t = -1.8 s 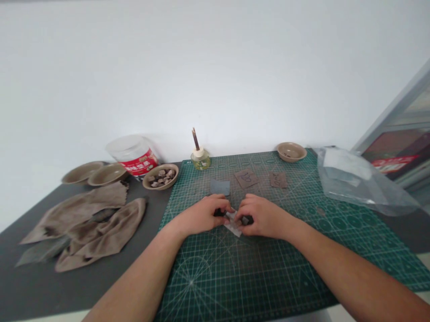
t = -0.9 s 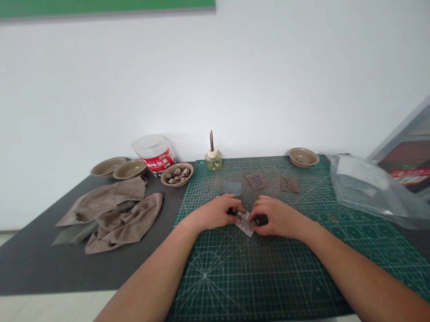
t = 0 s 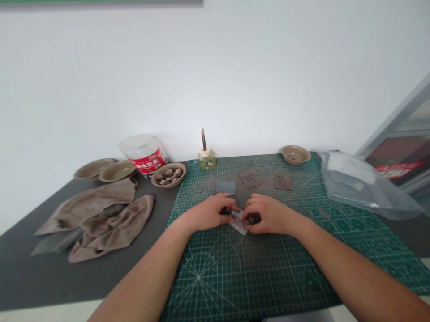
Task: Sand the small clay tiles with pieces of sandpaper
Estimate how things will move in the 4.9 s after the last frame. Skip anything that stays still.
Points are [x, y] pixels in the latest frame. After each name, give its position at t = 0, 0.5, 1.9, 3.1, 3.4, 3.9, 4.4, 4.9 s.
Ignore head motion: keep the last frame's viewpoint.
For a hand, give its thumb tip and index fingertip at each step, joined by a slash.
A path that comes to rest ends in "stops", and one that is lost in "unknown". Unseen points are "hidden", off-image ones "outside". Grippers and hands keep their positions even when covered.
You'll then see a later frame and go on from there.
small brown clay piece: [242, 219] [236, 220] [239, 218] [241, 205] [239, 213] [237, 222] [240, 216] [237, 220]
right hand: [244, 227]/[241, 224] [245, 226]/[241, 222] [246, 225]/[242, 221] [246, 209]/[239, 203] [244, 220]/[240, 212] [242, 227]/[239, 223] stops

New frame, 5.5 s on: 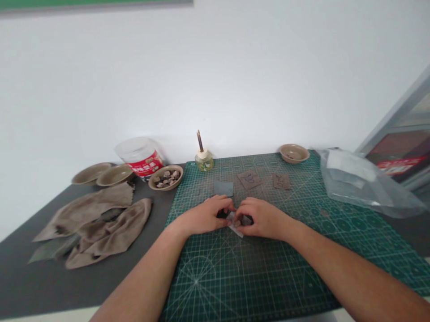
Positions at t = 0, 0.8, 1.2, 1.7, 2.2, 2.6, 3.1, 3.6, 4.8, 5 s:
right hand: [239, 231]/[237, 225] [242, 226]/[240, 220] [246, 227]/[244, 221] [249, 230]/[245, 223] [248, 233]/[244, 227] stops

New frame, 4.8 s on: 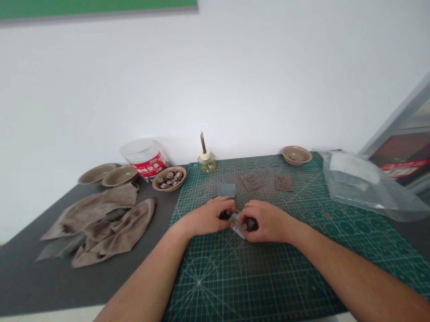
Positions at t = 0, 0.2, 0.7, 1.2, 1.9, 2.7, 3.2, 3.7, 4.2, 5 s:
small brown clay piece: [244, 227] [244, 227] [244, 227] [244, 227] [244, 227] [239, 226] [247, 226] [247, 221] [238, 224] [251, 192]
right hand: [248, 234]/[244, 228] [248, 234]/[245, 228] [248, 235]/[245, 228] [247, 234]/[245, 228] [248, 234]/[245, 228] [245, 233]/[242, 227] [246, 232]/[245, 225] [247, 230]/[245, 224] [245, 232]/[242, 225] [257, 193]/[250, 186]

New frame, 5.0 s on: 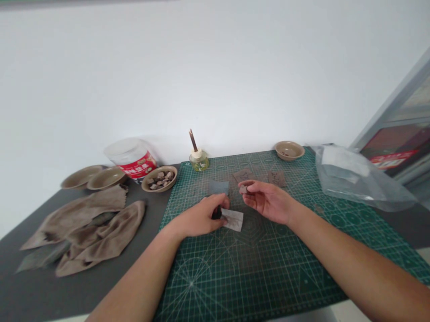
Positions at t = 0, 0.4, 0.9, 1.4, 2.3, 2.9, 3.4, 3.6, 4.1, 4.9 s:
gray sandpaper square: [232, 220] [231, 211] [200, 184] [185, 188] [192, 193] stops
small brown clay piece: [243, 190] [247, 186] [248, 186] [254, 178] [245, 188] [230, 213] [224, 212] [224, 211] [223, 213] [217, 208]
left hand: [224, 222]/[228, 214] [222, 213]/[221, 211] [202, 190]/[200, 191] [183, 192]/[182, 190] [201, 198]/[196, 191] [234, 220]/[231, 220] [227, 218]/[227, 211] [226, 218]/[226, 210] [221, 224]/[225, 215] [220, 216]/[221, 205]
right hand: [249, 191]/[242, 184] [251, 187]/[246, 184] [250, 184]/[247, 184] [257, 176]/[254, 178] [244, 189]/[245, 188] [234, 213]/[237, 214] [222, 157]/[232, 146] [203, 148]/[218, 135] [191, 152]/[195, 138] [189, 140]/[194, 143]

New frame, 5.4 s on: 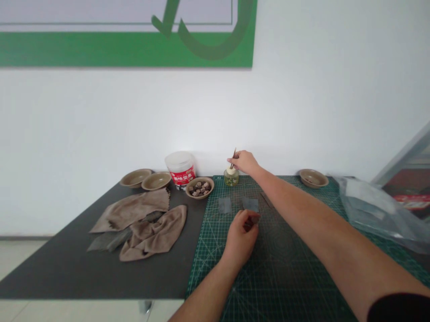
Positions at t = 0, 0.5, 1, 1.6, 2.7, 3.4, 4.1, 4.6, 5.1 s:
bunch of thin wooden sticks: [233, 158] [236, 155] [283, 175] [288, 212] [290, 214] [292, 213] [247, 162] [242, 159] [243, 160]
left hand: [254, 229]/[260, 219] [258, 223]/[256, 216] [259, 218]/[251, 211] [268, 226]/[261, 216] [269, 228]/[261, 218] [268, 228]/[261, 219] [269, 241]/[270, 236] stops
right hand: [229, 159]/[233, 162] [231, 153]/[234, 157] [292, 167]/[289, 169] [301, 203]/[294, 200] [300, 206]/[295, 203] [303, 205]/[299, 202] [249, 156]/[249, 156] [243, 154]/[242, 154] [243, 153]/[242, 155]

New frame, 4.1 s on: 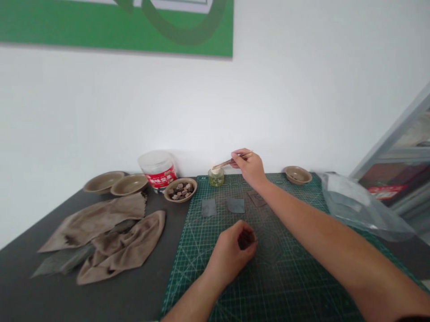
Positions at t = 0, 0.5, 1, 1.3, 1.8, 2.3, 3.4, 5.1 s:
bunch of thin wooden sticks: [230, 161] [225, 159] [227, 159] [217, 157] stops
left hand: [254, 245]/[255, 240] [253, 247]/[254, 241] [253, 247]/[255, 242] [251, 244]/[253, 239] [240, 227]/[237, 224] [245, 231]/[239, 220] [246, 231]/[243, 226] [249, 238]/[251, 218]
right hand: [233, 154]/[232, 155] [226, 153]/[225, 153] [226, 152]/[226, 154] [212, 158]/[216, 157] [234, 220]/[237, 211] [243, 226]/[245, 220] [295, 176]/[297, 175] [171, 199]/[174, 197]

